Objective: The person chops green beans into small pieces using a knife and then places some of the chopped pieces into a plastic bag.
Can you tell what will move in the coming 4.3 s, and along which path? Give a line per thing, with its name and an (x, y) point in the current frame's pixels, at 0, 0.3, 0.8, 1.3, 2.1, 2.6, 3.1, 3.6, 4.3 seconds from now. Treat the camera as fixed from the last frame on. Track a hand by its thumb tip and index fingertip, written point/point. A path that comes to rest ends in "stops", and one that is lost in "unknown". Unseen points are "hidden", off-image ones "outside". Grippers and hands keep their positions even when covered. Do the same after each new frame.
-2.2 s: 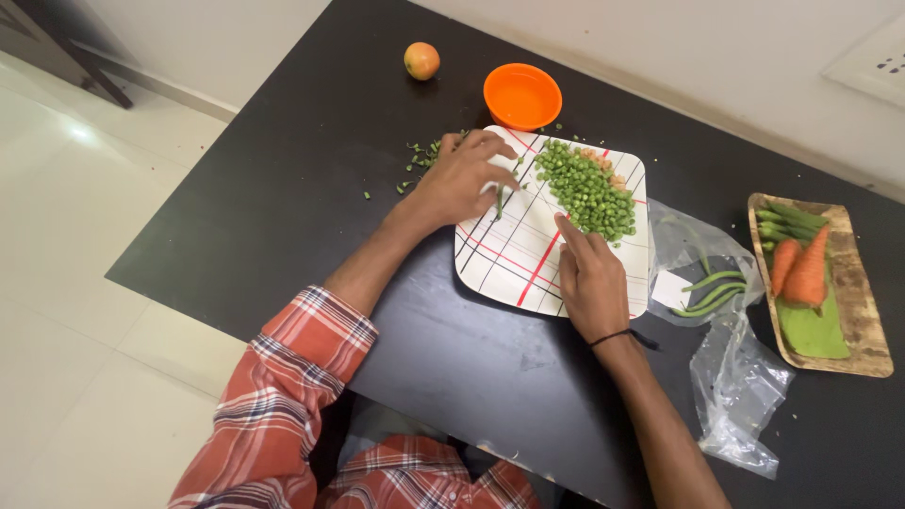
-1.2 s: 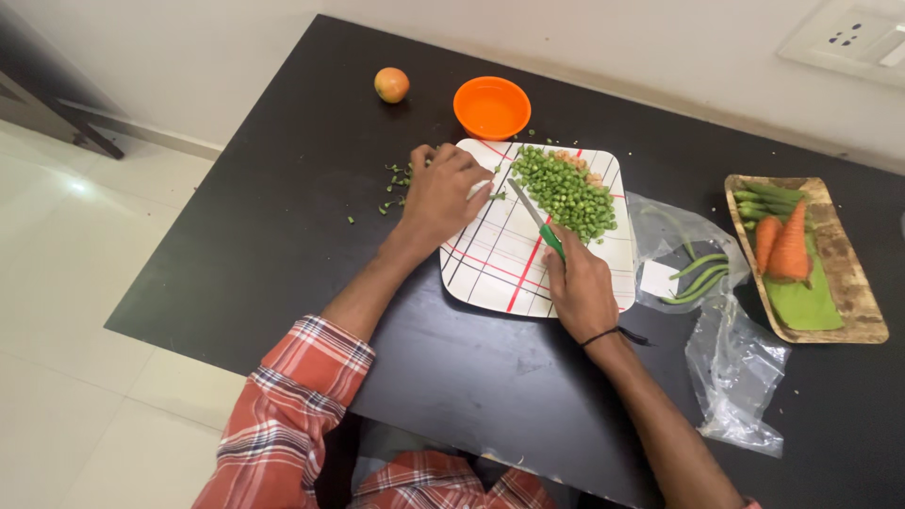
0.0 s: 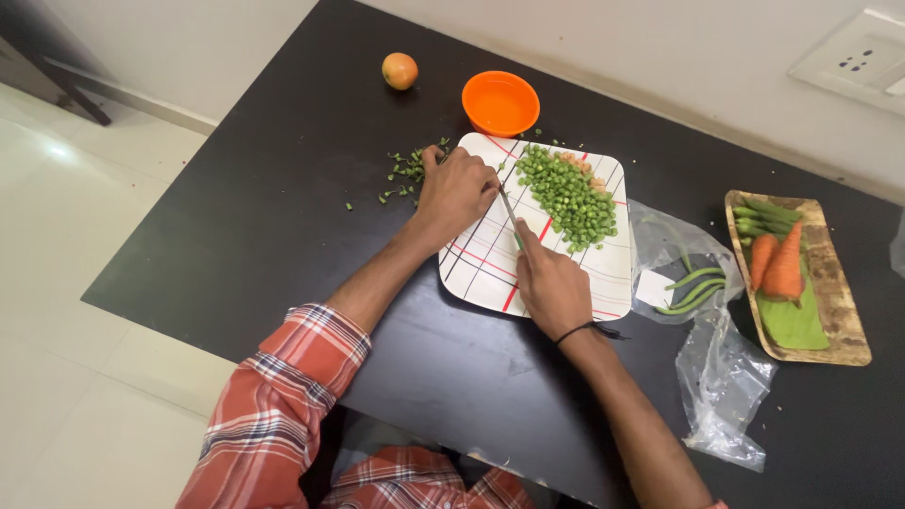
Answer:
green-handled knife: (513, 221) (515, 225) (545, 227) (547, 222) (543, 224) (548, 226) (552, 213) (527, 212) (510, 215)
single green bean: (495, 189) (496, 189) (506, 195) (495, 195) (477, 194) (475, 198) (494, 178) (494, 189) (492, 187)
left hand: (495, 191)/(493, 193) (491, 188)/(489, 191) (502, 191)/(515, 180) (495, 196)/(508, 196) (439, 142)/(442, 131) (488, 181)/(492, 152) (494, 194)/(491, 187) (490, 192)/(489, 192) (491, 194)/(488, 194)
right hand: (521, 257)/(521, 222) (523, 266)/(522, 227) (552, 265)/(554, 228) (554, 262)/(557, 225) (553, 267)/(556, 230) (557, 264)/(559, 228) (560, 255)/(563, 218) (535, 256)/(537, 214) (519, 254)/(517, 217)

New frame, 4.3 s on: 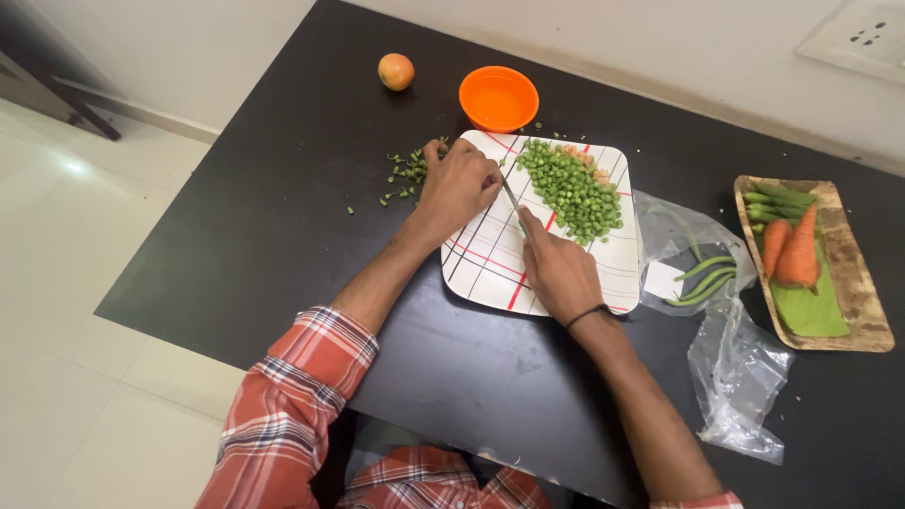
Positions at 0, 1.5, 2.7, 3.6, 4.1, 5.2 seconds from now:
green-handled knife: (516, 208) (576, 204) (528, 211) (526, 234) (543, 239) (550, 205)
single green bean: (496, 181) (490, 207) (497, 193) (498, 193) hidden (485, 195)
left hand: (496, 188)/(493, 188) (476, 201)/(489, 202) (501, 198)/(498, 193) (497, 194)/(493, 191) (498, 192)/(494, 192) (467, 170)/(484, 160)
right hand: (526, 247)/(523, 209) (581, 244)/(581, 203) (542, 252)/(542, 216) (537, 269)/(531, 234) (558, 271)/(546, 240) (566, 255)/(562, 215)

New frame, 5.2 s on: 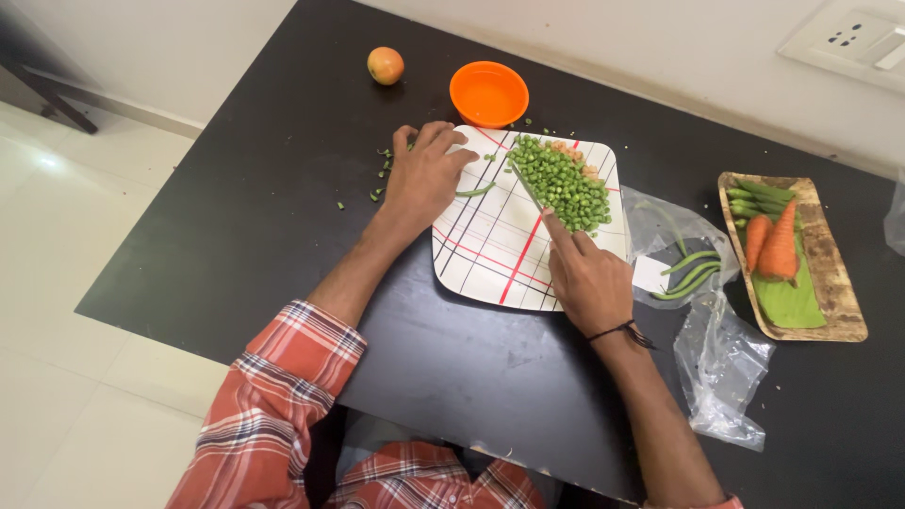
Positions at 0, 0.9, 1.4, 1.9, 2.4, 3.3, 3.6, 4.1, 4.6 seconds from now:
green-handled knife: (537, 202) (538, 201) (515, 213) (512, 214) (506, 215) (544, 205) (553, 198) (520, 217) (516, 221)
left hand: (456, 168)/(473, 158) (486, 188)/(484, 180) (490, 188)/(487, 188) (488, 189)/(485, 190) (486, 181)/(482, 185) (476, 193)/(488, 190) (480, 189)/(488, 182) (486, 197)/(485, 191) (488, 195)/(486, 192)
right hand: (553, 252)/(549, 212) (549, 246)/(549, 208) (528, 257)/(525, 215) (525, 257)/(521, 217) (516, 257)/(510, 220) (558, 246)/(554, 210) (558, 248)/(560, 206) (532, 256)/(534, 224) (528, 259)/(529, 228)

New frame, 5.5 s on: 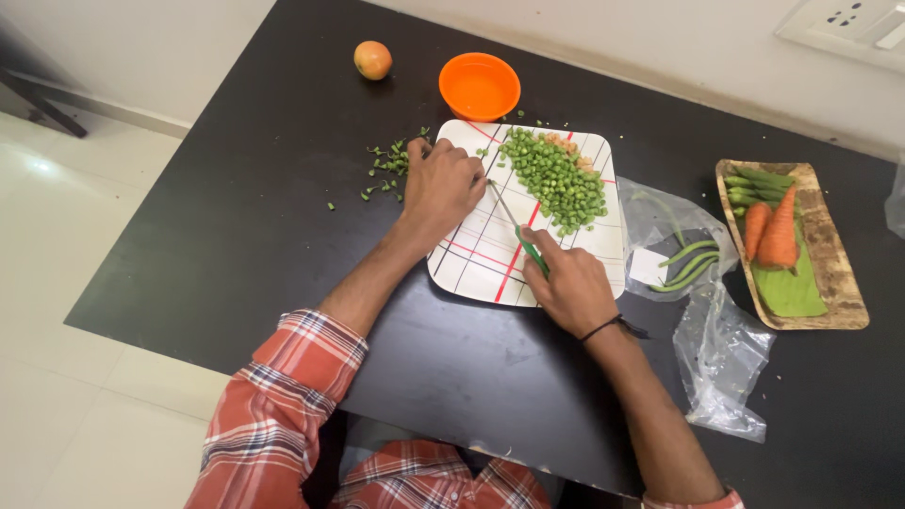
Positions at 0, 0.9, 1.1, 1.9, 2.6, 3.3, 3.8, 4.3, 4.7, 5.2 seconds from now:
green-handled knife: (516, 226) (573, 199) (580, 184) (545, 194) (512, 205) (520, 231) (562, 204) (552, 205) (548, 200) (526, 211)
left hand: (484, 181)/(476, 183) (466, 175)/(489, 163) (474, 192)/(490, 190) (485, 181)/(482, 173) (485, 184)/(485, 179) (484, 177)/(478, 175) (468, 163)/(484, 152) (478, 202)/(494, 206) (487, 187)/(497, 163) (493, 183)/(490, 183)
right hand: (526, 261)/(525, 232) (578, 235)/(579, 201) (582, 228)/(597, 190) (559, 240)/(561, 204) (523, 250)/(522, 211) (529, 267)/(523, 238) (565, 243)/(568, 208) (561, 247)/(561, 211) (555, 246)/(559, 208) (537, 255)/(536, 218)

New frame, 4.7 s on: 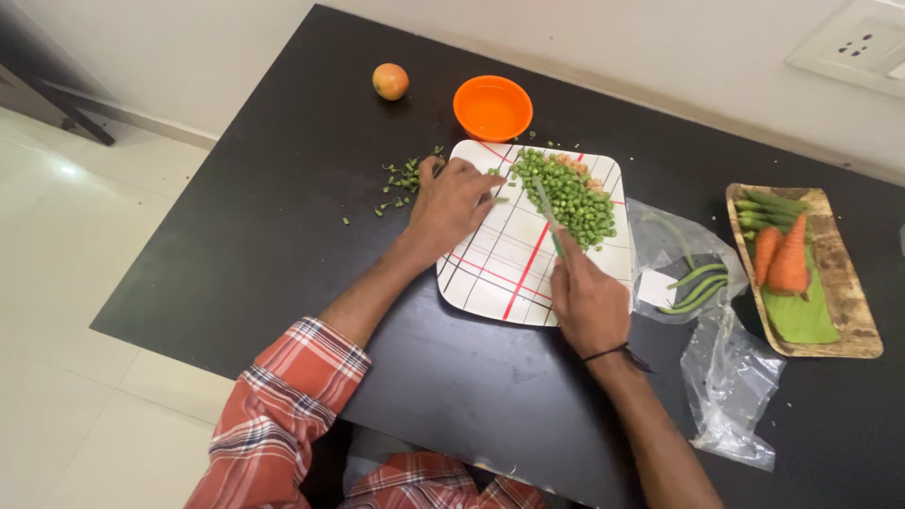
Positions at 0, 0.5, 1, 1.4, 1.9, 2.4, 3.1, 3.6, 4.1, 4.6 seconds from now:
green-handled knife: (552, 221) (529, 230) (521, 232) (516, 226) (516, 247) (536, 240) (564, 217) (529, 223) (526, 227) (523, 228)
left hand: (493, 206)/(503, 183) (498, 202)/(496, 202) (498, 203)/(495, 204) (495, 199)/(494, 199) (495, 196)/(490, 199) (485, 196)/(497, 179) (496, 206)/(497, 198) stops
right hand: (558, 266)/(562, 228) (540, 274)/(540, 237) (530, 274)/(530, 242) (522, 264)/(523, 230) (532, 289)/(522, 261) (557, 276)/(543, 247) (567, 258)/(570, 221) (542, 267)/(542, 228) (538, 268)/(537, 232) (535, 269)/(532, 232)

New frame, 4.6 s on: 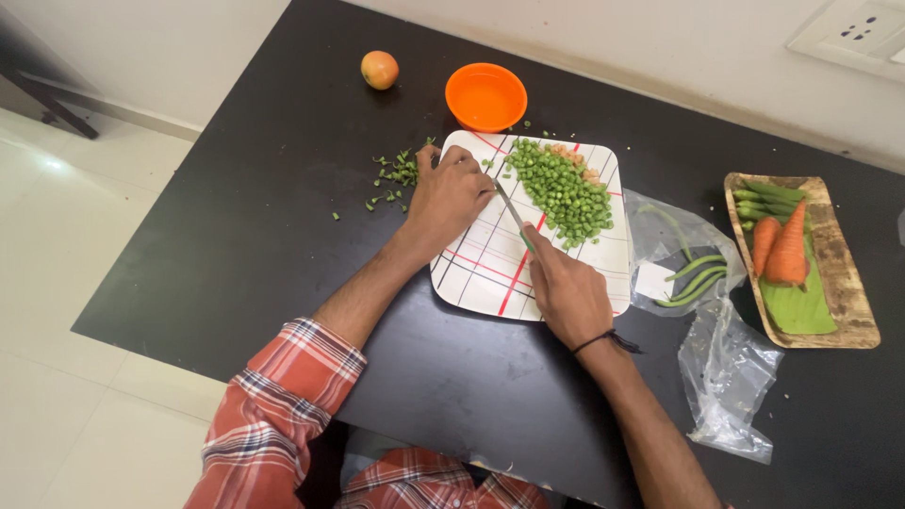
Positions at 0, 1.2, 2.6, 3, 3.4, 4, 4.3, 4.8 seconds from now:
green-handled knife: (519, 221) (551, 216) (518, 224) (516, 223) (511, 222) (545, 220) (572, 208) (524, 219)
left hand: (492, 195)/(490, 194) (477, 179)/(485, 171) (490, 200)/(487, 197) (491, 198)/(488, 196) (488, 191)/(485, 189) (482, 190)/(480, 190) (468, 182)/(477, 174) (479, 196)/(477, 194)
right hand: (532, 262)/(528, 224) (564, 259)/(560, 224) (531, 269)/(529, 231) (530, 269)/(528, 230) (522, 264)/(521, 227) (564, 266)/(555, 228) (578, 250)/(576, 212) (533, 266)/(533, 223)

